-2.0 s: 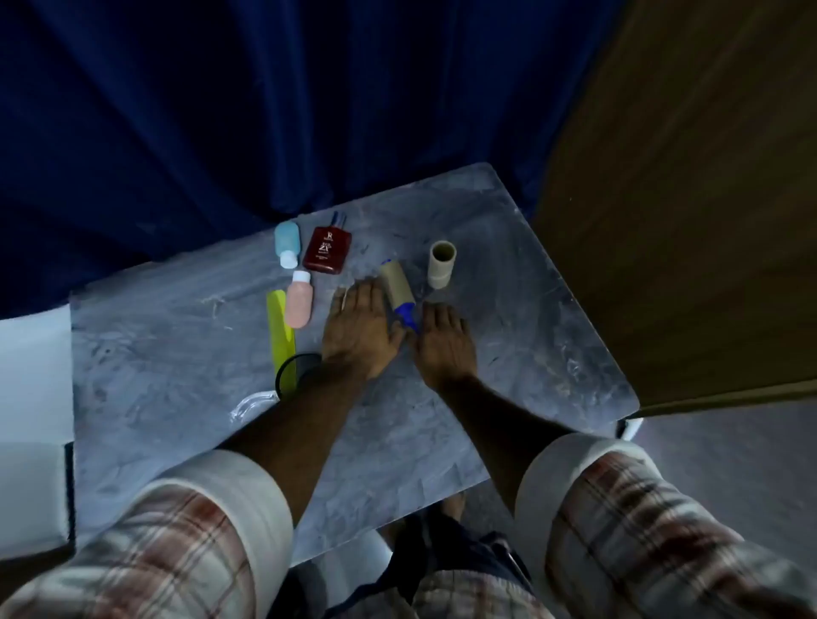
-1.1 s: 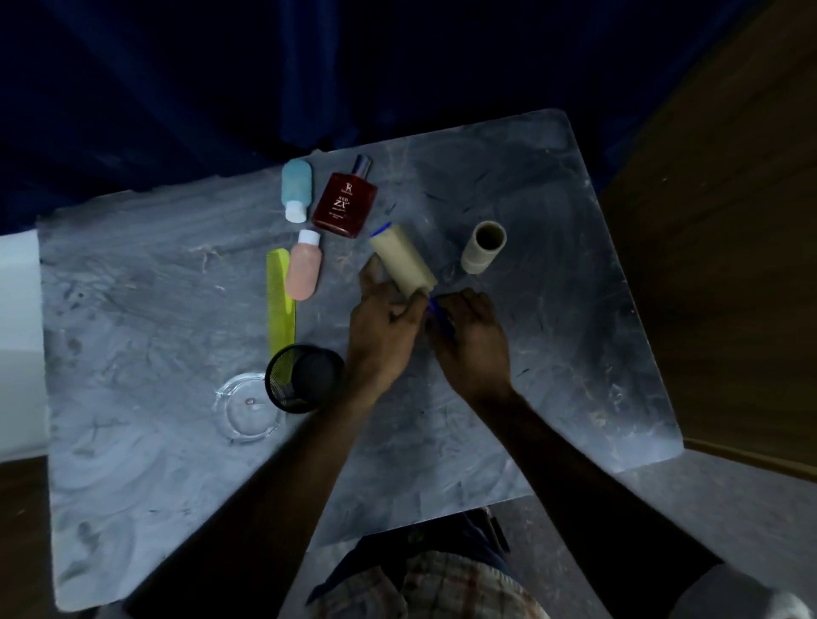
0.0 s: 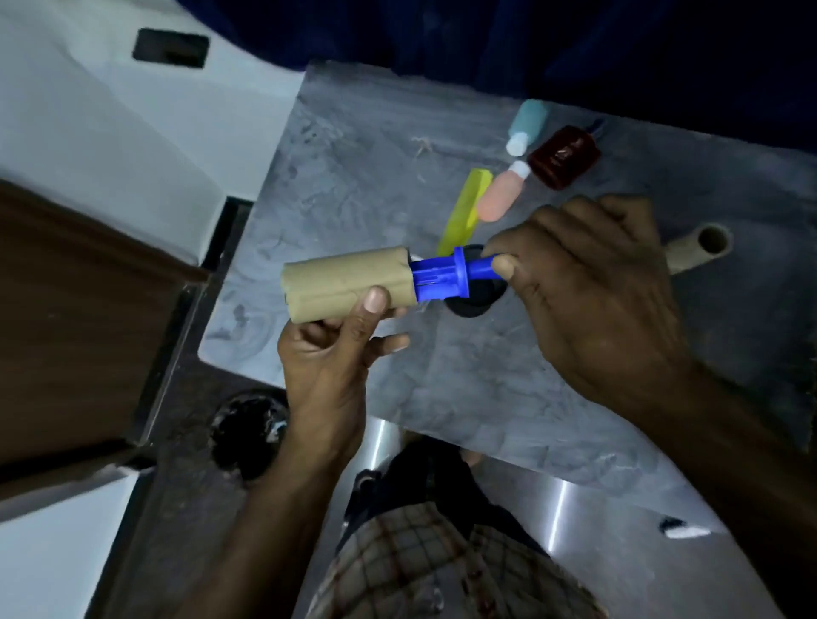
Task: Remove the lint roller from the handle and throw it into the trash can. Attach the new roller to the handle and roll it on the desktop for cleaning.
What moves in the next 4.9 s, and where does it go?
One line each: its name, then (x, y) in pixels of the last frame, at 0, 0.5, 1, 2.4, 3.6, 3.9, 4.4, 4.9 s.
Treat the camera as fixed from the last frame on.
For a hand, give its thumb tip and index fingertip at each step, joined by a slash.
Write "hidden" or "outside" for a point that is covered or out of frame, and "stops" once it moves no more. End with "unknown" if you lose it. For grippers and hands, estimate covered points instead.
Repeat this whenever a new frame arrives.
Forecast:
brown cardboard roller tube: (349, 283) (143, 379) (20, 436) (117, 483) hidden hidden hidden hidden
blue lint roller handle: (475, 271) (213, 330) (107, 370) (103, 402) (115, 392) (144, 353) (445, 280) (798, 314)
left hand: (370, 293)/(378, 279) (145, 381)/(167, 361) (18, 437)/(52, 421) (134, 471)/(141, 469) (126, 422)/(132, 413) (70, 369)/(70, 344) (301, 209)/(310, 179) (646, 222)/(685, 180)
right hand: (514, 246)/(504, 252) (244, 323)/(239, 308) (111, 358)/(135, 347) (111, 385)/(115, 374) (126, 367)/(131, 361) (167, 344)/(163, 334) (483, 296)/(475, 273) outside

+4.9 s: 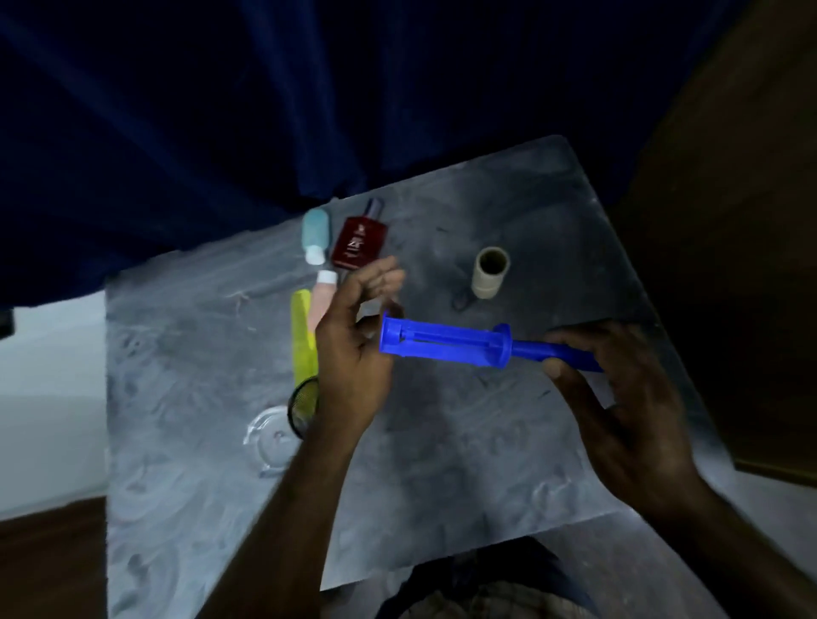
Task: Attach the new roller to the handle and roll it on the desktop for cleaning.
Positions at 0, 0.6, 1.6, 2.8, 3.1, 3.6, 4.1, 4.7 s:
blue lint roller handle: (517, 348) (615, 298) (525, 241) (351, 214) (394, 208) (432, 340) (445, 359) (442, 318)
cream adhesive lint roll: (489, 273) (485, 267) (348, 283) (246, 246) (307, 224) (375, 305) (403, 315) (412, 290)
left hand: (391, 311)/(392, 267) (491, 281)/(488, 255) (298, 280)/(309, 285) (222, 354)/(186, 304) (277, 338)/(272, 301) (388, 314)/(370, 293) (391, 345)/(401, 320) (446, 402)/(416, 359)
right hand: (551, 362)/(546, 341) (651, 314)/(643, 295) (575, 236)/(558, 220) (394, 202)/(377, 188) (427, 208)/(417, 191) (443, 358)/(446, 336) (453, 372)/(446, 366) (444, 328)/(454, 317)

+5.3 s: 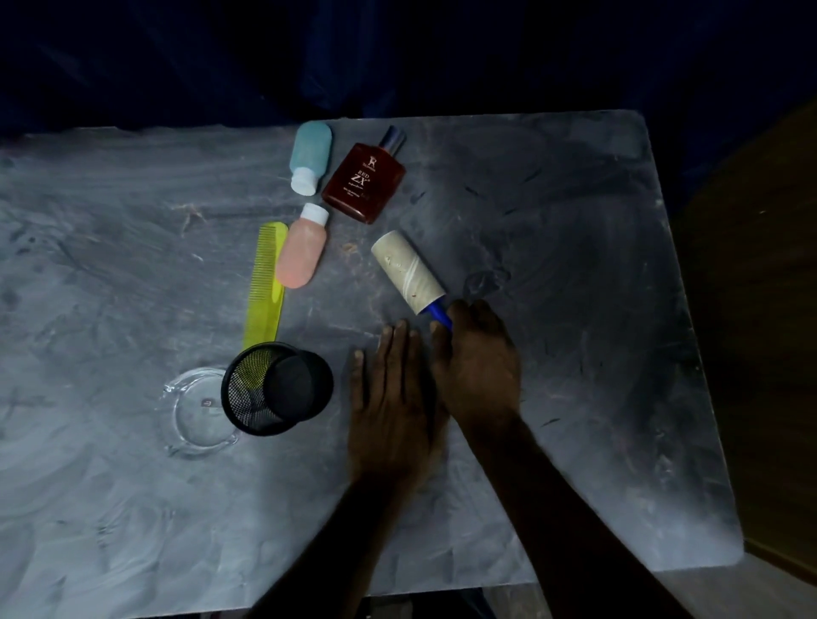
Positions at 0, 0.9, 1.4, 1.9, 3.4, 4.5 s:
blue lint roller handle: (437, 313) (577, 273) (633, 283) (654, 294) (419, 306) (462, 300)
cream adhesive lint roll: (408, 271) (573, 225) (641, 236) (666, 249) (393, 263) (448, 252)
left hand: (434, 389)/(405, 336) (434, 391)/(404, 333) (433, 392)/(403, 333) (434, 394)/(403, 335) (430, 394)/(391, 340) (423, 404)/(387, 346)
right hand: (437, 325)/(452, 315) (573, 281)/(585, 284) (622, 305)/(643, 296) (644, 324)/(664, 307) (418, 318)/(433, 322) (457, 307)/(469, 311)

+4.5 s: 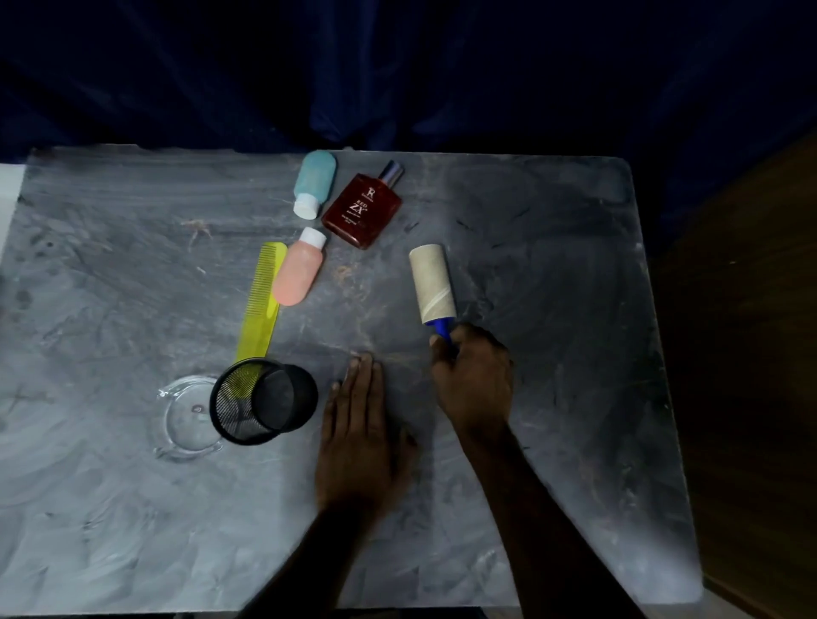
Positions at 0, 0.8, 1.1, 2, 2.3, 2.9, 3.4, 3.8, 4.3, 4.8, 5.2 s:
blue lint roller handle: (443, 328) (583, 341) (612, 354) (546, 342) (474, 346) (392, 370) (467, 345) (550, 346) (633, 368) (573, 348) (468, 341)
cream adhesive lint roll: (433, 282) (596, 298) (629, 314) (545, 295) (463, 299) (369, 327) (460, 300) (554, 302) (647, 325) (579, 304) (455, 298)
left hand: (401, 425)/(371, 366) (396, 428)/(369, 369) (395, 428)/(367, 369) (397, 429)/(366, 368) (402, 429)/(369, 367) (390, 449)/(358, 390) stops
right hand: (437, 334)/(450, 338) (573, 350)/(584, 351) (602, 377)/(615, 368) (544, 354)/(554, 351) (467, 353)/(481, 362) (391, 383)/(406, 382) (462, 352)/(474, 361) (545, 349)/(552, 360) (631, 386)/(643, 388) (570, 356)/(575, 363) (463, 352)/(474, 363)

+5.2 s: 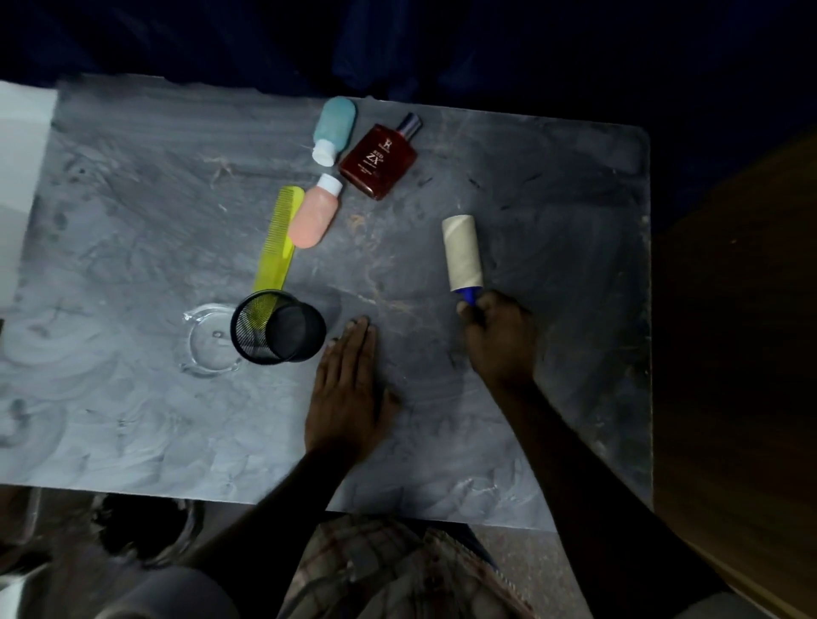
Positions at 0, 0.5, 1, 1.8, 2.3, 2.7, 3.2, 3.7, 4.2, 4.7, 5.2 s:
blue lint roller handle: (470, 295) (391, 310) (405, 292) (515, 266) (610, 311) (630, 332) (548, 294) (498, 283) (498, 281) (494, 281) (477, 284)
cream adhesive lint roll: (462, 253) (362, 275) (375, 260) (519, 224) (634, 276) (653, 299) (559, 252) (500, 239) (500, 238) (495, 237) (477, 239)
left hand: (388, 384)/(363, 329) (386, 383)/(364, 329) (386, 384)/(368, 326) (389, 386)/(366, 330) (387, 387)/(367, 329) (384, 386)/(365, 330) (387, 387)/(365, 328) (388, 388)/(364, 329) (390, 391)/(367, 331) (396, 399)/(374, 335) (385, 417)/(377, 352)
right hand: (464, 304)/(474, 316) (395, 321)/(406, 322) (409, 300)/(420, 299) (506, 270)/(515, 283) (604, 314)/(621, 321) (621, 340)/(634, 348) (540, 301)/(550, 311) (493, 289)/(505, 297) (487, 287)/(507, 296) (479, 292)/(508, 293) (460, 286)/(496, 299)

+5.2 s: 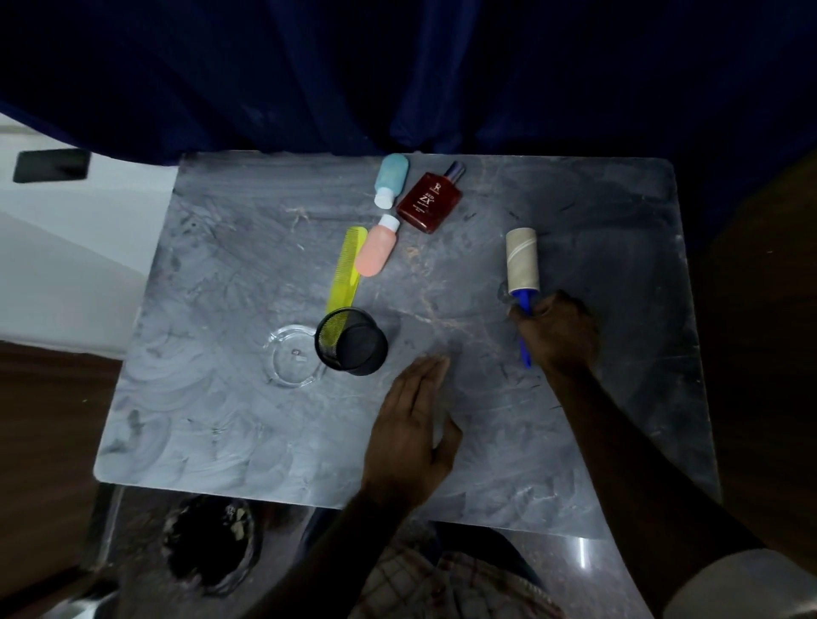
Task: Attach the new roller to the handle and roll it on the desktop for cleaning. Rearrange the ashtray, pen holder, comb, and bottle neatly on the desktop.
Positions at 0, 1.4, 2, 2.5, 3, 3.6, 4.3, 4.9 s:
clear glass ashtray: (295, 356) (280, 331) (219, 235) (230, 225) (235, 223) (221, 214) stops
black mesh pen holder: (351, 342) (351, 342) (351, 342) (351, 342) (351, 342) (351, 342) (365, 351) (229, 277)
left hand: (449, 417)/(440, 359) (254, 326)/(245, 318) (195, 231)/(190, 229) (208, 223)/(208, 223) (212, 223)/(212, 222) (187, 214)/(186, 208) (341, 373)/(336, 310) (229, 303)/(195, 265)
right hand: (508, 302)/(541, 314) (304, 235)/(304, 230) (238, 226)/(246, 226) (257, 216)/(257, 220) (258, 214)/(257, 218) (250, 194)/(262, 203) (369, 377)/(373, 323) (235, 307)/(241, 251)

